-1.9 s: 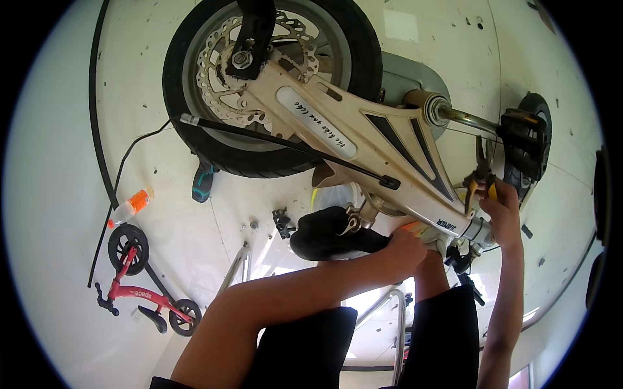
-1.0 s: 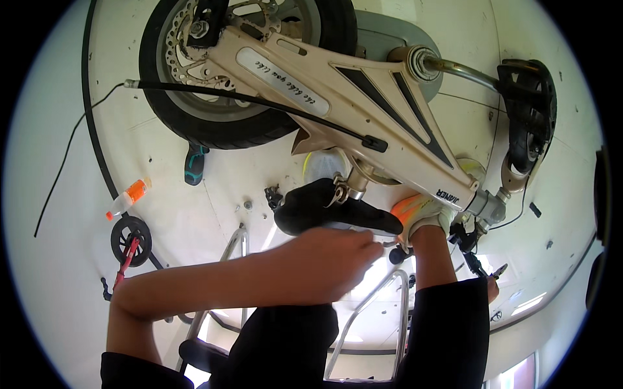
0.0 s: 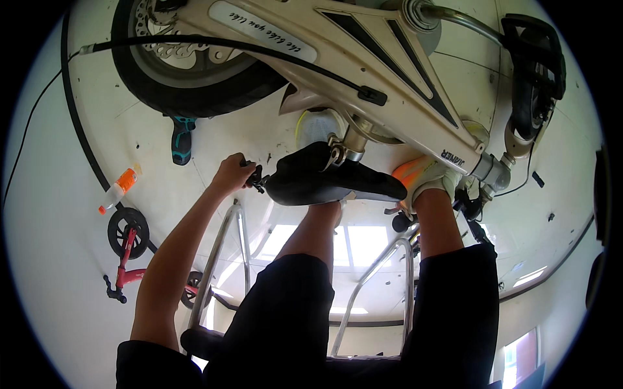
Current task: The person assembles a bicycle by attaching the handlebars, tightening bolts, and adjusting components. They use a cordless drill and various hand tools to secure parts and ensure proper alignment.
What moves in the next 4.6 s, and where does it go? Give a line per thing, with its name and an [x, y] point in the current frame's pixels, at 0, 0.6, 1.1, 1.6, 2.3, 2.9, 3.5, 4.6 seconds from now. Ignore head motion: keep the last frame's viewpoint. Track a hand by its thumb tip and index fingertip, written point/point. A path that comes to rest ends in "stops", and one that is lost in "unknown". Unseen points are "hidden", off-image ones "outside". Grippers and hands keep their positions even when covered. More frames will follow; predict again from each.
black disc brake caliper: [256, 178] [265, 201] [233, 204] [180, 230] outside [169, 361] [169, 359] [179, 362]
left hand: [256, 164]/[245, 172] [272, 198]/[264, 190] [245, 196]/[237, 187] [185, 214]/[171, 215] outside [154, 363]/[158, 352] [159, 364]/[157, 349] [175, 365]/[165, 353]
right hand: [417, 145]/[418, 141] [401, 154]/[401, 150] [407, 158]/[406, 152] [443, 289]/[442, 277] [511, 355]/[519, 341] outside/[487, 388] [461, 381]/[476, 370] outside/[462, 378]

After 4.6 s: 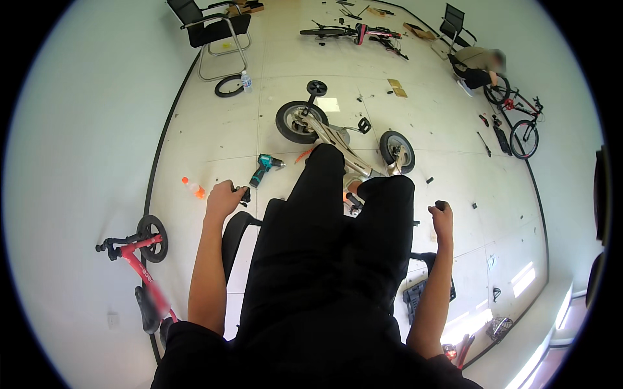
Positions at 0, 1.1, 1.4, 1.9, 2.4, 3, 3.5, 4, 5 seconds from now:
black disc brake caliper: [244, 195] [246, 199] [245, 199] [249, 179] [296, 186] hidden hidden [291, 201] [300, 184]
small silver bolt: hidden hidden hidden hidden hidden hidden hidden [364, 119] [352, 137]
left hand: [245, 189]/[230, 196] [247, 194]/[232, 198] [246, 194]/[232, 199] [252, 173]/[240, 177] [297, 187]/[291, 185] [288, 202]/[282, 205] [297, 195]/[291, 200] [291, 197]/[286, 202] [297, 180]/[295, 186]
right hand: [430, 208]/[436, 203] [428, 208]/[435, 202] [428, 208]/[434, 201] [433, 186]/[431, 182] [396, 154]/[393, 154] [371, 163]/[377, 157] [366, 160]/[369, 159] [362, 120]/[364, 119] [352, 138]/[351, 136]

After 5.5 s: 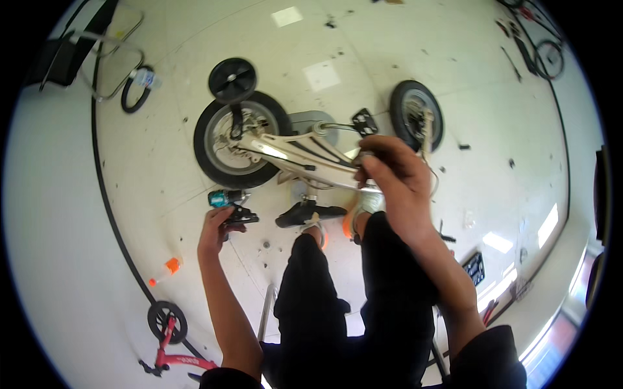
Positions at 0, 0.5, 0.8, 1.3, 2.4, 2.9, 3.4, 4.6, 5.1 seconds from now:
black disc brake caliper: [239, 217] [283, 205] [314, 181] [317, 147] [306, 144] [299, 149] [300, 153] [287, 152] [293, 158]
small silver bolt: [360, 158] [371, 146] [376, 137] [353, 136] [331, 154] [319, 162] [322, 168] [329, 150] [341, 138]
left hand: [230, 209]/[238, 211] [253, 204]/[264, 193] [297, 172]/[303, 167] [292, 149]/[306, 142] [280, 152]/[284, 131] [274, 153]/[279, 134] [282, 156]/[283, 143] [269, 151]/[271, 142] [270, 153]/[285, 149]
right hand: [369, 160]/[360, 145] [384, 152]/[364, 142] [384, 142]/[377, 132] [361, 137]/[362, 132] [338, 156]/[334, 151] [326, 166]/[325, 160] [331, 174]/[328, 163] [339, 157]/[338, 151] [349, 140]/[342, 136]

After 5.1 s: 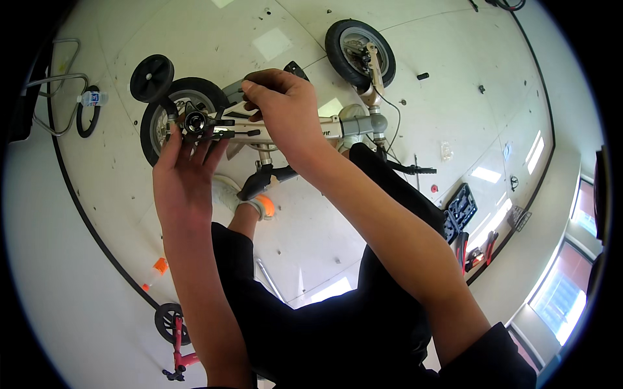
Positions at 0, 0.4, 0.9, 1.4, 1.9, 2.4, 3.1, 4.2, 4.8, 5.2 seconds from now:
black disc brake caliper: [198, 124] [197, 118] [193, 114] [223, 101] [243, 99] hidden hidden hidden [186, 134] [205, 117]
small silver bolt: [242, 88] [241, 93] [240, 94] [255, 91] hidden hidden hidden hidden [279, 110] [274, 85]
black brake cable: hidden hidden hidden hidden hidden [196, 146] [193, 150] [185, 156] [171, 155] [153, 155]
left hand: [172, 126]/[190, 118] [171, 125]/[190, 116] [156, 131]/[180, 112] [179, 114]/[199, 92] [278, 111]/[235, 89] [216, 140]/[208, 135] [216, 125]/[210, 121] [208, 127]/[205, 123] [150, 130]/[177, 119] [160, 117]/[193, 111]
right hand: [249, 87]/[245, 86] [247, 95]/[245, 91] [245, 94]/[245, 90] [256, 89]/[257, 86] [241, 135]/[240, 132] [214, 127]/[214, 124] [211, 133]/[215, 130] [208, 139]/[211, 133] [275, 110]/[273, 103] [278, 86]/[276, 76]

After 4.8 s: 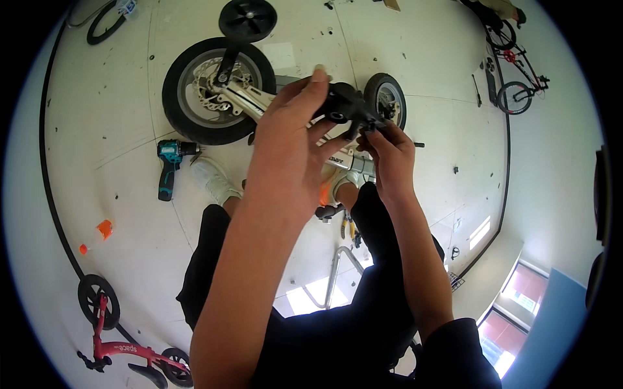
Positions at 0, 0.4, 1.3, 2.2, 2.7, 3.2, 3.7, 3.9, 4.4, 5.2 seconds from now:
black disc brake caliper: [349, 105] [335, 98] [336, 94] [344, 89] [335, 94] [328, 101] [313, 92] [309, 90] [286, 81] [323, 83]
small silver bolt: [369, 129] [397, 114] [359, 102] [357, 99] [348, 103] [341, 113] hidden hidden hidden [370, 90]
black brake cable: [244, 108] [267, 94] [267, 94] hidden hidden hidden hidden hidden hidden hidden
left hand: [321, 72]/[329, 83] [311, 66]/[312, 83] [315, 65]/[316, 77] [346, 60]/[333, 69] [319, 64]/[313, 73] [321, 67]/[309, 77] [303, 61]/[292, 72] [302, 59]/[287, 70] [274, 49]/[268, 62] [303, 56]/[301, 58]
right hand: [369, 128]/[363, 121] [403, 117]/[399, 108] [361, 114]/[363, 104] [364, 107]/[357, 98] [355, 116]/[352, 105] [351, 122]/[348, 111] [346, 111]/[340, 100] [342, 109]/[342, 96] [350, 104]/[352, 93] [375, 96]/[370, 90]

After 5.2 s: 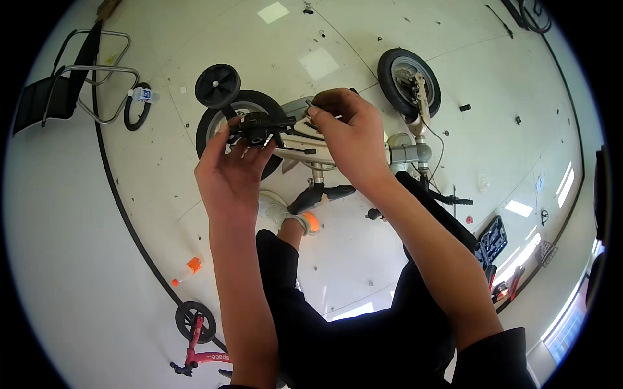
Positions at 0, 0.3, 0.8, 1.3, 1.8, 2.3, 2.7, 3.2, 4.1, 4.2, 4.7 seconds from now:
black disc brake caliper: [259, 128] [276, 131] [298, 131] [312, 125] [291, 132] [287, 136] [290, 135] [282, 130] [284, 138] [275, 139] [280, 129]
small silver bolt: [310, 105] [307, 109] [318, 97] [327, 88] [327, 90] [308, 107] [309, 108] hidden hidden hidden hidden
left hand: [221, 128]/[237, 118] [255, 166]/[241, 102] [291, 182]/[273, 103] [302, 162]/[295, 109] [284, 160]/[283, 109] [281, 160]/[285, 114] [286, 159]/[284, 114] [282, 164]/[277, 115] [285, 163]/[275, 113] [279, 161]/[264, 114] [282, 156]/[259, 113]
right hand: [313, 109]/[314, 103] [315, 111]/[309, 110] [329, 101]/[323, 98] [337, 94]/[332, 89] [332, 96]/[332, 90] [312, 109]/[312, 103] [318, 95]/[309, 100] [323, 126]/[303, 93] [323, 134]/[302, 110] [317, 135]/[298, 113] [322, 118]/[306, 106]

